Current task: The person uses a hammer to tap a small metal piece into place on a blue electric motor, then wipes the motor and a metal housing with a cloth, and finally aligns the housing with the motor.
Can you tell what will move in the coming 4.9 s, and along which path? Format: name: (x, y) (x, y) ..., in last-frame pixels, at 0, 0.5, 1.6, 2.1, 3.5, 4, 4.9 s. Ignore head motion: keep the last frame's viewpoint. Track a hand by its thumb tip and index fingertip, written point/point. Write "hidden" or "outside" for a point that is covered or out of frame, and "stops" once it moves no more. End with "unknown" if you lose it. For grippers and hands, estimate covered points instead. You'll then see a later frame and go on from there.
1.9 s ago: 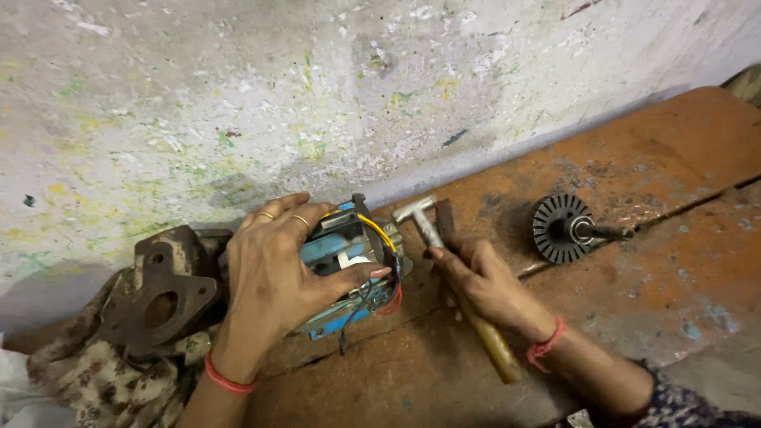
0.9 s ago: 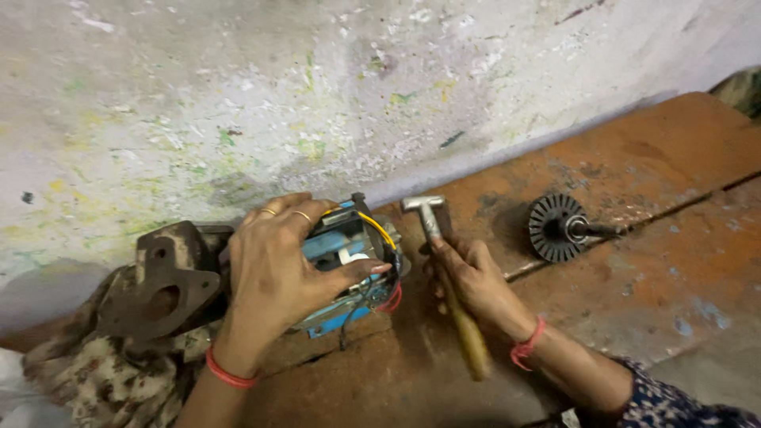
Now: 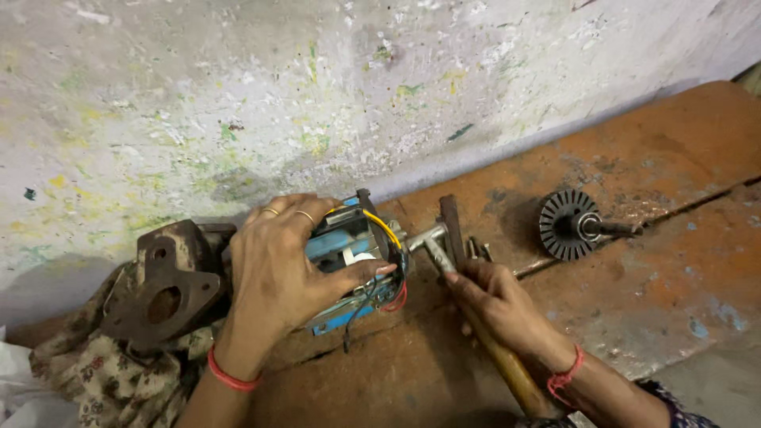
hammer with wooden handle: (473, 319) (475, 285) (510, 254) (518, 287) stops
blue electric pump motor: (340, 264) (341, 263) (341, 275) (327, 298) (344, 266) (350, 273) (343, 274)
left hand: (385, 271)/(335, 209) (386, 268)/(334, 206) (386, 267)/(334, 207) (328, 261)/(310, 161) (344, 249)/(322, 179) (369, 277)/(326, 207) (355, 249)/(329, 220)
right hand: (444, 274)/(441, 291) (456, 236)/(445, 254) (509, 240)/(510, 229) (386, 215)/(371, 209) (407, 262)/(385, 208) (410, 258)/(399, 234) (405, 242)/(402, 240)

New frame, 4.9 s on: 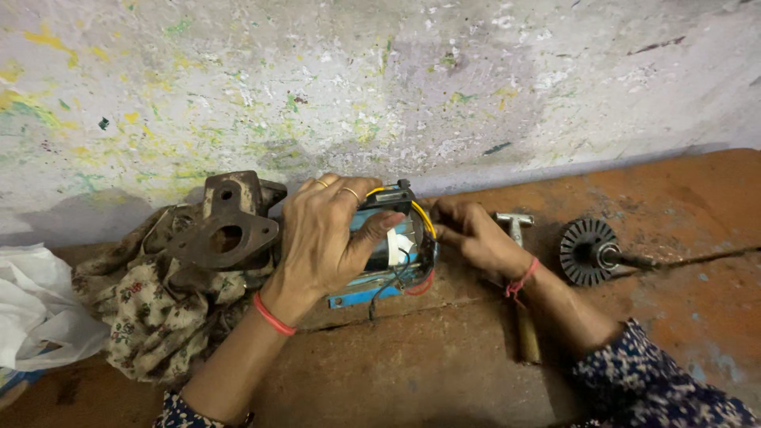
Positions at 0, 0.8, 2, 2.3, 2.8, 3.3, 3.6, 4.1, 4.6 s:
right hand: (429, 233)/(426, 231) (427, 212)/(440, 222) (451, 239)/(442, 208) (445, 232)/(418, 188) (439, 229)/(452, 270) (453, 193)/(443, 220) (432, 210)/(447, 210) (418, 193)/(423, 196) (437, 243)/(439, 261)

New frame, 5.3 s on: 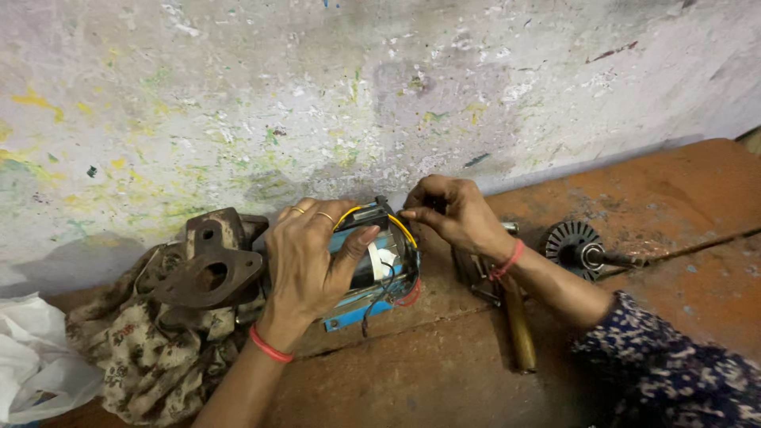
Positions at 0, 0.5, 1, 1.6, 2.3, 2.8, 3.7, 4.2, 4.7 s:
right hand: (411, 214)/(413, 209) (406, 232)/(392, 222) (433, 248)/(428, 266) (406, 231)/(401, 223) (404, 204)/(413, 224) (434, 259)/(435, 273) (427, 261)/(433, 278) (439, 242)/(425, 234) (400, 209)/(406, 207)

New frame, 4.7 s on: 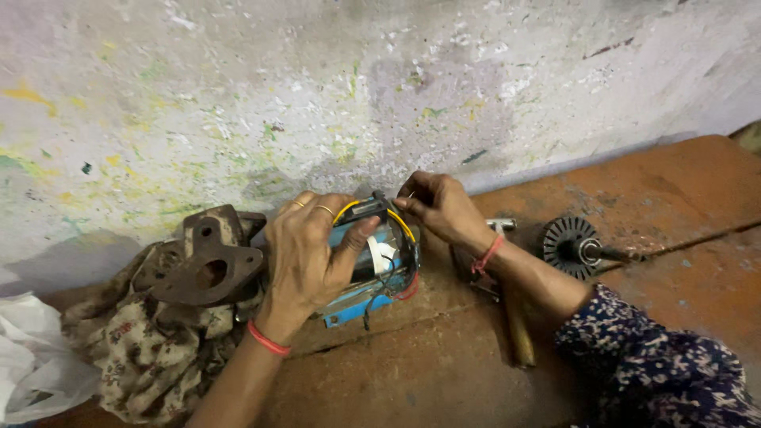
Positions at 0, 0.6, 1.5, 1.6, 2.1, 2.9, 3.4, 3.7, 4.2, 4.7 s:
blue electric pump motor: (360, 259) (358, 265) (356, 274) stops
left hand: (380, 218)/(356, 202) (385, 273)/(364, 219) (335, 244)/(362, 198) (337, 248)/(363, 198) (332, 266)/(325, 185) (368, 304)/(360, 252) (375, 305)/(359, 249) (373, 305)/(359, 249) (376, 305)/(358, 249) (383, 296)/(352, 248)
right hand: (400, 204)/(405, 202) (451, 242)/(443, 254) (413, 253)/(407, 252) (420, 235)/(419, 232) (417, 249)/(415, 240) (397, 294)/(388, 263) (402, 287)/(397, 253) (403, 272)/(402, 256) (397, 283)/(393, 264) (389, 281)/(394, 270)

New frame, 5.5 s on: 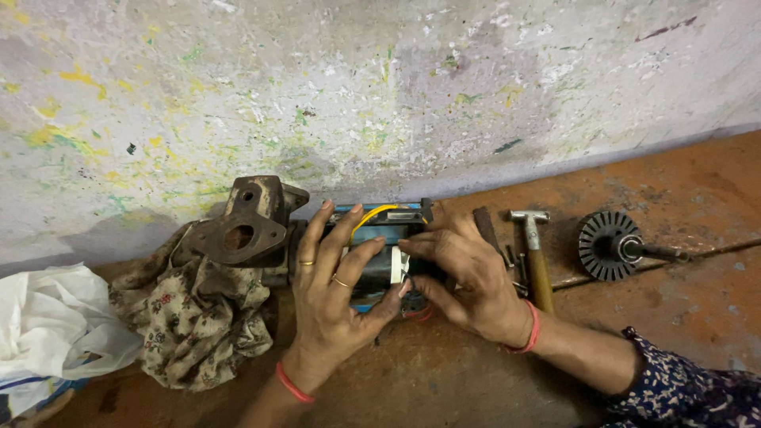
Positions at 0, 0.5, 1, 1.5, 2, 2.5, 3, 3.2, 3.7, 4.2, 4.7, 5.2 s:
right hand: (410, 285)/(404, 242) (414, 282)/(429, 249) (418, 277)/(413, 250) (414, 274)/(407, 250) (417, 282)/(413, 259) (412, 273)/(415, 262) (415, 284)/(413, 265) (414, 282)/(413, 265) (416, 281)/(410, 263) (429, 274)/(412, 264) (429, 266)/(417, 259) (426, 263)/(416, 253)

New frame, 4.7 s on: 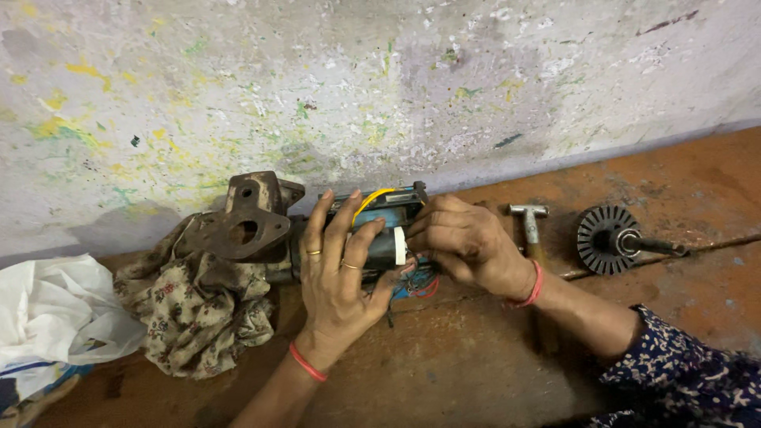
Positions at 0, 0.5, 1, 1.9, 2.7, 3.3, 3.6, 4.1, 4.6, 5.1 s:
floral cloth rag: (197, 303) (197, 303) (197, 303) (197, 303) (197, 303) (190, 335) (341, 332) (362, 297) (343, 305) (340, 286)
left hand: (407, 264)/(378, 220) (408, 266)/(380, 220) (409, 266)/(380, 220) (407, 266)/(382, 222) (366, 292)/(332, 231) (133, 317)/(134, 322) (286, 198)/(298, 212) (397, 200)/(392, 148) (372, 165)/(384, 192) (346, 142)/(373, 169)
right hand: (428, 257)/(416, 250) (425, 255)/(415, 244) (419, 256)/(414, 240) (419, 259)/(411, 243) (429, 269)/(407, 235) (454, 216)/(456, 189) (520, 186)/(443, 184) (431, 174)/(412, 160) (407, 206)/(401, 195) (411, 228)/(419, 167)

